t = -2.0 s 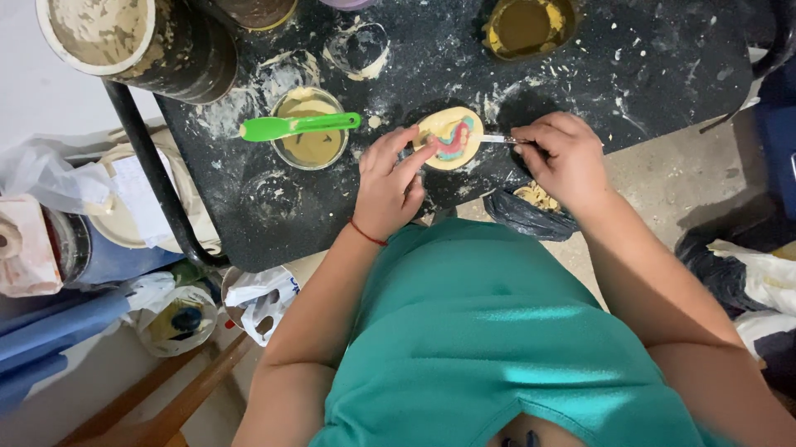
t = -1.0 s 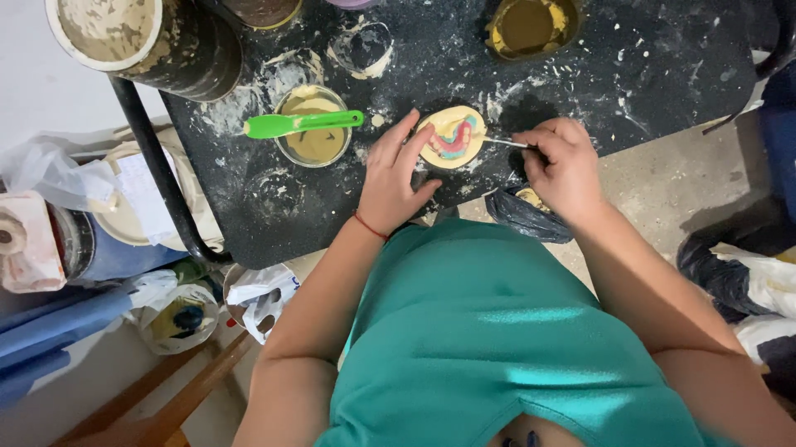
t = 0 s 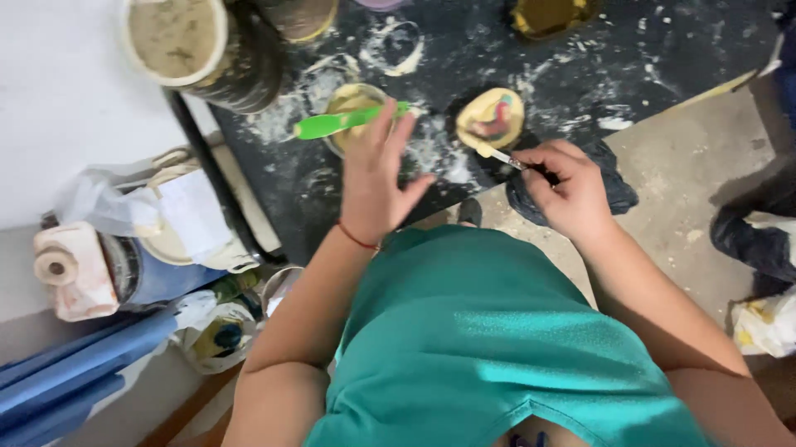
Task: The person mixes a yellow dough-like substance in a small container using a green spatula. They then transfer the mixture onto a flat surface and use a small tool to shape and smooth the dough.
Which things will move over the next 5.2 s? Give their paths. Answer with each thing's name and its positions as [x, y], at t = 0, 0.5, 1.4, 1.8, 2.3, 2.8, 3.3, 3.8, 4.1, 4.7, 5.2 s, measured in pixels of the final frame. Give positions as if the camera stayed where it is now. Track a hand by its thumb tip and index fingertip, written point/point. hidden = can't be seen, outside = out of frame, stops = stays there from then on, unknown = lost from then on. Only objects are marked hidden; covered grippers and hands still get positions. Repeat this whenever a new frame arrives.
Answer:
small metal sculpting spatula: [525, 168] [429, 150] [557, 141] [543, 162] [512, 179] [447, 160] [457, 139] [513, 139] [502, 169] [510, 167] [516, 161]
left hand: [431, 177]/[412, 114] [389, 152]/[362, 73] [435, 199]/[441, 168] [434, 195]/[438, 166] [431, 200]/[435, 169] [380, 163]/[358, 122] [399, 147]/[355, 69] [428, 221]/[428, 191] [422, 214]/[427, 195] stops
right hand: [525, 173]/[518, 159] [443, 168]/[429, 155] [557, 150]/[555, 131] [539, 166]/[537, 150] [509, 185]/[507, 167] [445, 166]/[441, 149] [426, 154]/[429, 135] [504, 152]/[506, 131] [500, 176]/[497, 160] [501, 170]/[502, 157] [515, 168]/[512, 157]

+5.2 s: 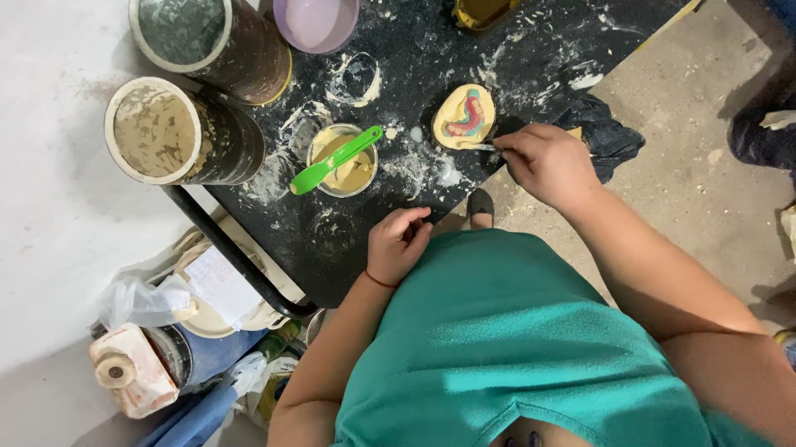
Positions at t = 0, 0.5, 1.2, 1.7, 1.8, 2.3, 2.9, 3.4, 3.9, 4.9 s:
small metal sculpting spatula: [504, 148] [515, 137] [528, 115] [533, 108] [536, 104] [532, 96] [522, 124] [529, 117] [524, 140] [536, 147]
left hand: [427, 224]/[429, 210] [428, 224]/[430, 211] [426, 225]/[429, 213] [426, 226]/[428, 216] [427, 226]/[428, 217] [427, 227]/[428, 217] [467, 174]/[427, 102] [463, 216]/[422, 152] [441, 224]/[428, 192] [444, 204]/[426, 166]
right hand: [505, 154]/[499, 144] [508, 140]/[504, 135] [524, 119]/[521, 114] [532, 111]/[521, 106] [530, 104]/[521, 101] [530, 102]/[518, 91] [519, 113]/[519, 117] [517, 123]/[513, 117] [519, 142]/[514, 135] [529, 153]/[527, 138]

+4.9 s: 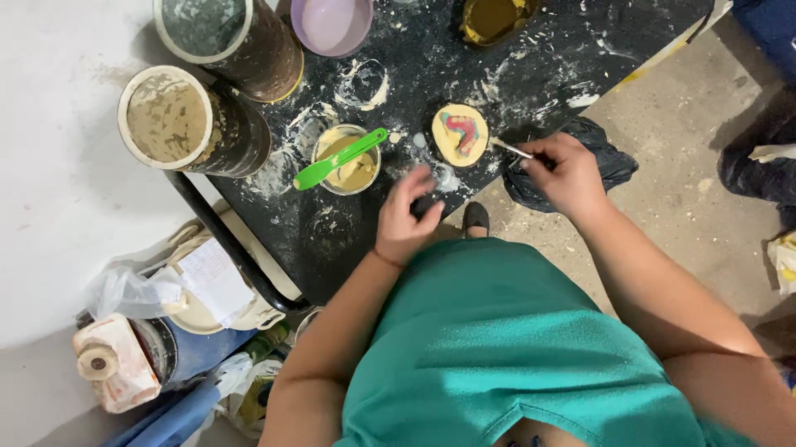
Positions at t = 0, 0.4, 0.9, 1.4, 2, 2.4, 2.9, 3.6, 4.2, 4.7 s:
small metal sculpting spatula: [532, 158] [517, 155] [528, 121] [536, 148] [518, 183] [518, 164] [512, 159] stops
round yellow plaster mold with pink denture: [459, 134] [462, 133] [464, 138] [467, 139] [476, 139] stops
left hand: [441, 206]/[426, 168] [478, 193]/[431, 93] [456, 181]/[416, 116] [459, 173]/[431, 103] [474, 184]/[437, 115] [456, 216]/[427, 161] [443, 222]/[427, 175] stops
right hand: [525, 163]/[524, 148] [517, 140]/[509, 147] [519, 128]/[515, 117] [529, 155]/[522, 143] [511, 184]/[506, 171] [517, 171]/[510, 157] [506, 170]/[501, 154] [507, 169]/[502, 153] [510, 162]/[503, 148] [514, 167]/[509, 152]

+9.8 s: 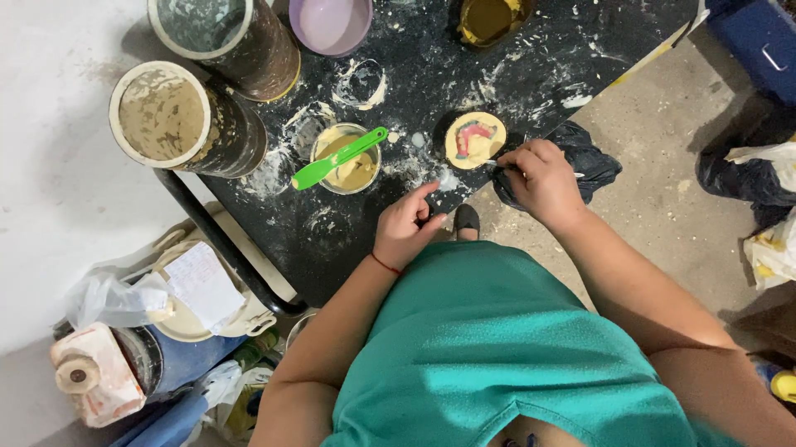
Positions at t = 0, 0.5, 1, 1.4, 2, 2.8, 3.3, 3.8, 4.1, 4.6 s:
small metal sculpting spatula: [517, 166] [524, 162] [529, 152] [397, 154] [383, 171] [548, 117] [538, 112] [538, 110] [538, 107] [531, 103]
left hand: [445, 218]/[437, 184] [444, 219]/[436, 186] [444, 222]/[436, 189] [369, 201]/[349, 172] [363, 193]/[325, 132] [460, 219]/[453, 194] [468, 213]/[464, 198] [468, 216]/[466, 203] stops
right hand: [508, 171]/[504, 162] [518, 163]/[514, 154] [527, 156]/[521, 144] [391, 157]/[386, 158] [403, 181]/[401, 180] [546, 124]/[541, 115] [526, 123]/[523, 120] [526, 121]/[525, 119] [528, 116]/[527, 113] [522, 114]/[522, 110]

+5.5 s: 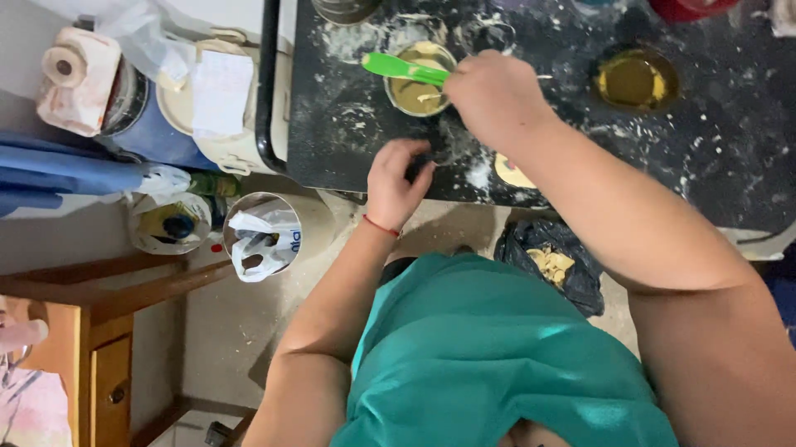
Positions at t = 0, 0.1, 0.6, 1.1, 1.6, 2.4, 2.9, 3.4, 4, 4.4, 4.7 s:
small metal sculpting spatula: [485, 87] [475, 78] [466, 106] [606, 183] [598, 172] [594, 172] [593, 164] [594, 160] [601, 158] [593, 166] [600, 159]
left hand: [430, 163]/[427, 149] [424, 149]/[417, 125] [426, 150]/[422, 126] [478, 235]/[482, 216] [471, 232]/[477, 223] stops
right hand: [485, 103]/[470, 103] [475, 102]/[467, 109] [453, 102]/[449, 101] [592, 188]/[593, 177] [581, 175]/[584, 170] [578, 175]/[581, 170] [581, 169]/[579, 161] [581, 170]/[577, 163] [584, 162]/[583, 158] [578, 172]/[573, 165] [587, 165]/[582, 157]

